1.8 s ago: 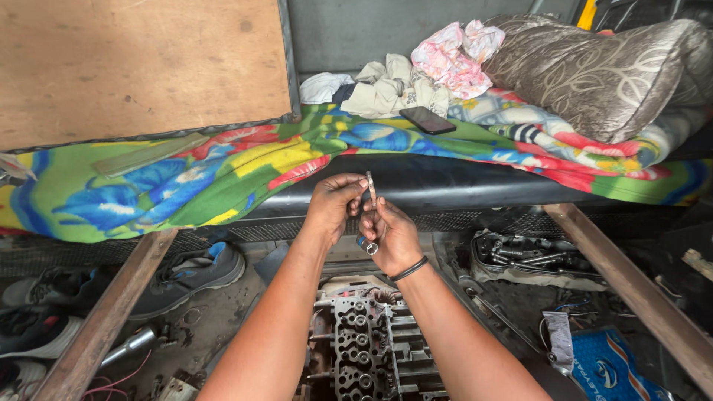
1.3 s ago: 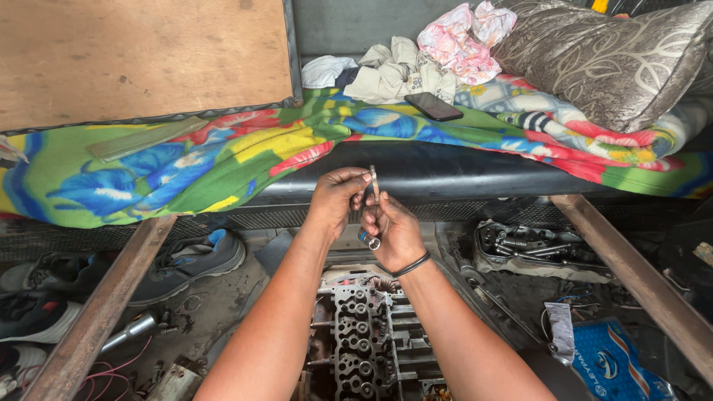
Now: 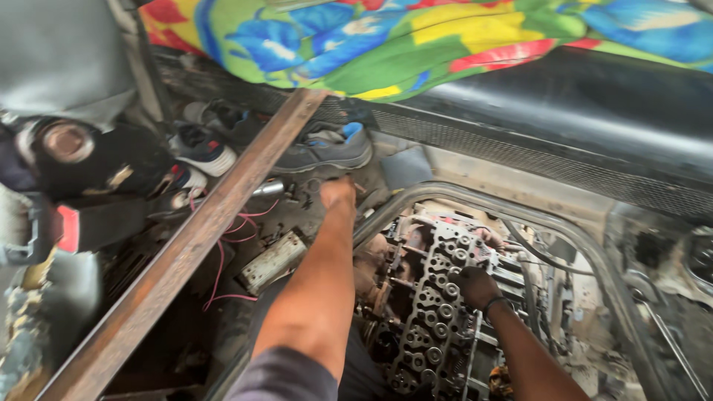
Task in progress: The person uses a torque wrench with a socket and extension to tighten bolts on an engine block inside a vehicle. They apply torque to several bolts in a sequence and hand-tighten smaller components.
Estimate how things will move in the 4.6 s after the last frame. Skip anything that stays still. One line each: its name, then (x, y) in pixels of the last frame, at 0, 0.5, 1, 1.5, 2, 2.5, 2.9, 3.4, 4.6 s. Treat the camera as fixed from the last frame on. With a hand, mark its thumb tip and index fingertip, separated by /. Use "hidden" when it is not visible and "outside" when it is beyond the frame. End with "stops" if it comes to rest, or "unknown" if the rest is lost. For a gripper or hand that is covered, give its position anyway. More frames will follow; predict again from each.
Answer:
small metal bolt: (359, 187) hidden hidden hidden (286, 198) stops
left hand: (347, 178)/(345, 185) (278, 166)/(273, 170) (328, 163)/(323, 163) (452, 250)/(447, 238) (440, 268)/(436, 252) (437, 265)/(433, 251) (448, 288)/(435, 274) (449, 290)/(436, 273) (445, 276)/(435, 263)
right hand: (450, 276)/(460, 283) (440, 286)/(448, 283) (438, 287)/(446, 285) (444, 293)/(456, 297) (452, 299)/(458, 297) (456, 291)/(461, 300) (482, 249)/(467, 257) (471, 263)/(465, 274) (452, 306)/(462, 309)

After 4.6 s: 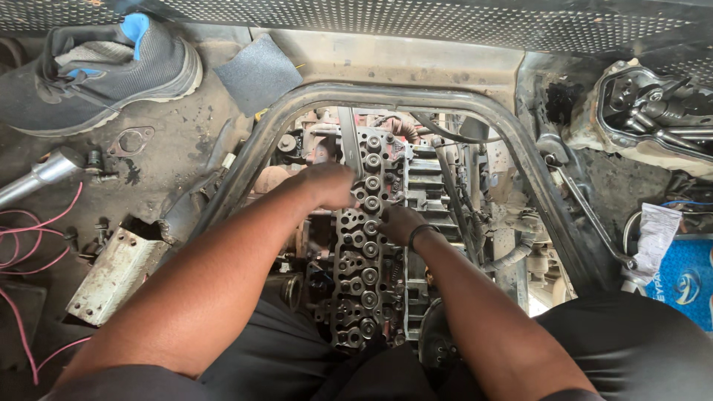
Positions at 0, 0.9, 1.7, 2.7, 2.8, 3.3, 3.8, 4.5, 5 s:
silver torque wrench with black grip: (351, 150) (365, 183) (317, 293) (614, 311) (604, 294) (521, 290) (517, 346) (516, 283) (532, 268)
left hand: (353, 207)/(339, 193) (382, 203)/(374, 208) outside/(281, 380) (413, 286)/(414, 254) (413, 278)/(409, 241) (386, 269)/(375, 232) (424, 323)/(423, 273) (418, 276)/(427, 250) (414, 272)/(415, 249)
right hand: (374, 227)/(386, 224) (402, 170)/(396, 185) (417, 161)/(401, 178) unknown

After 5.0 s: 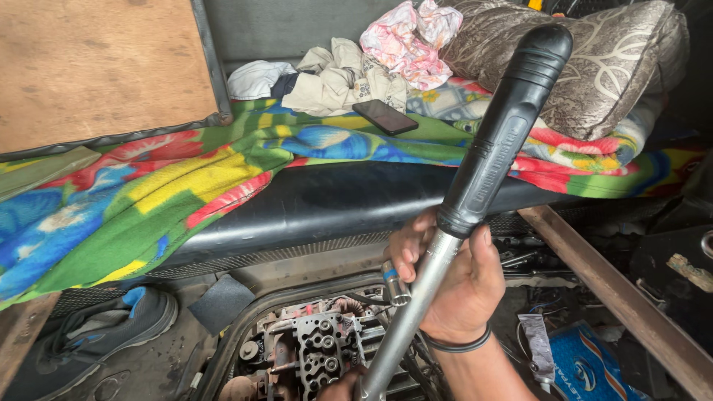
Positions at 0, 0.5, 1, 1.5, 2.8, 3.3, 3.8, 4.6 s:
socket with blue band: (396, 284) (406, 265) (419, 259) (420, 257) (365, 282) (335, 296) (302, 312) hidden
silver torque wrench with black grip: (405, 323) (406, 321) (410, 321) (411, 319) (331, 297) (268, 277) (261, 279) (226, 294)
left hand: (373, 392)/(368, 372) (385, 399)/(368, 368) (387, 400)/(352, 354) (387, 391)/(361, 364) (351, 354)/(334, 338) (309, 318)/(301, 306) (305, 313)/(301, 303) (270, 318)/(264, 313)
right hand: (492, 229)/(421, 228) (502, 222)/(430, 213) (525, 218)/(467, 213) (528, 217)/(475, 210) (416, 212)/(367, 224) (325, 302)/(297, 278) (311, 317)/(292, 301) (275, 328)/(265, 291)

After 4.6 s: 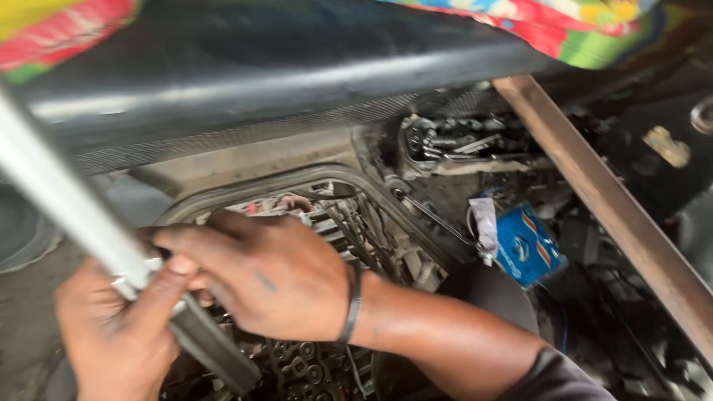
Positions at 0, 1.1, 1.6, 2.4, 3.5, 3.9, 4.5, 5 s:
silver torque wrench with black grip: (100, 234) outside (32, 214) outside outside outside (59, 216) (58, 200)
steel extension bar: hidden hidden hidden hidden (270, 257) (249, 273) (148, 308) (101, 304)
plain chrome socket: hidden hidden hidden hidden (259, 244) (212, 244) (66, 316) (47, 321)
left hand: (179, 259)/(171, 252) (56, 220)/(59, 216) (61, 218)/(69, 205) (18, 202)/(26, 209) (47, 219)/(59, 220) (48, 224)/(53, 228) (75, 216)/(95, 215) (66, 207)/(85, 200)
right hand: (182, 275)/(156, 229) (235, 271)/(219, 296) (257, 237)/(257, 256) (297, 226)/(300, 230) (268, 266)/(274, 262) (236, 272)/(227, 268) (103, 313)/(106, 315) (83, 316)/(103, 303)

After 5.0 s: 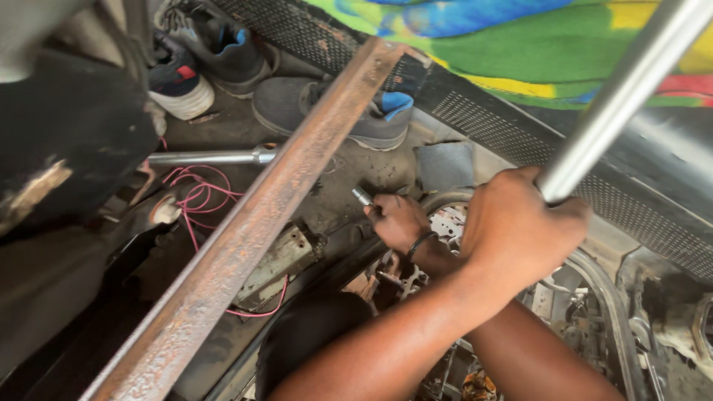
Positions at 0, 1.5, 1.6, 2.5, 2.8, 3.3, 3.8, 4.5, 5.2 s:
socket with blue band: hidden hidden hidden (494, 344) (495, 345) (496, 348) (497, 351) (493, 339) (504, 304)
silver torque wrench with black grip: (557, 184) (580, 192) (590, 197) (488, 164) (485, 157) (469, 145) (455, 144) (449, 149) (447, 134)
steel extension bar: (377, 211) (403, 244) (422, 252) (483, 327) (491, 322) (505, 314) (495, 320) (547, 335) (537, 341)
left hand: (575, 200)/(558, 194) (593, 225)/(579, 217) (606, 225)/(590, 210) (513, 183)/(475, 204) (526, 160)/(515, 160) (492, 153)/(472, 173) (473, 163)/(434, 185) (463, 169)/(429, 188) (448, 148)/(431, 171)
right hand: (366, 208)/(375, 210) (415, 269)/(417, 246) (438, 261)/(436, 254) (501, 309)/(489, 317) (494, 311)/(472, 312) (510, 306)/(492, 309) (500, 311)/(488, 309) (513, 307)/(486, 315) (526, 290)/(500, 289)

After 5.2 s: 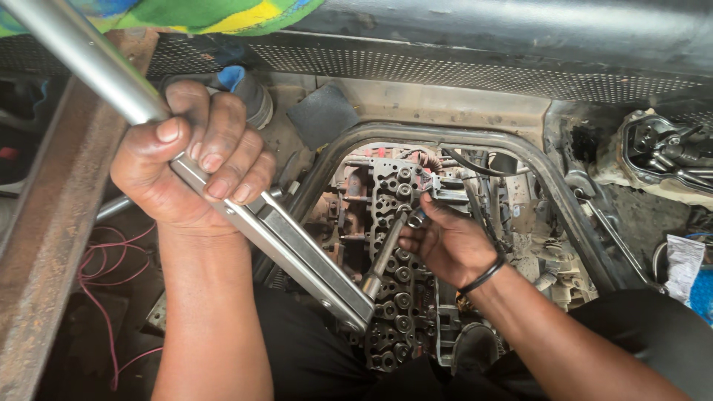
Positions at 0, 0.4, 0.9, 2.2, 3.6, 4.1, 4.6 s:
socket with blue band: (418, 217) (416, 217) (410, 218) hidden hidden (356, 149) (350, 154)
silver torque wrench with black grip: (154, 117) (170, 116) (171, 103) (328, 175) (510, 273) (444, 263) (432, 258)
steel extension bar: (385, 254) (394, 260) (395, 257) hidden (403, 194) (384, 188) (374, 189)
left hand: (162, 130)/(178, 159) (182, 123)/(199, 156) (187, 108)/(194, 123) (372, 161)/(370, 163) (455, 229)/(460, 237) (428, 227)/(427, 227) (419, 220)/(419, 222)
right hand: (426, 194)/(411, 204) (421, 196)/(410, 205) (412, 205)/(404, 212) (502, 226)/(487, 219) (576, 332)/(583, 310) (469, 313)/(480, 292) (457, 305)/(462, 282)

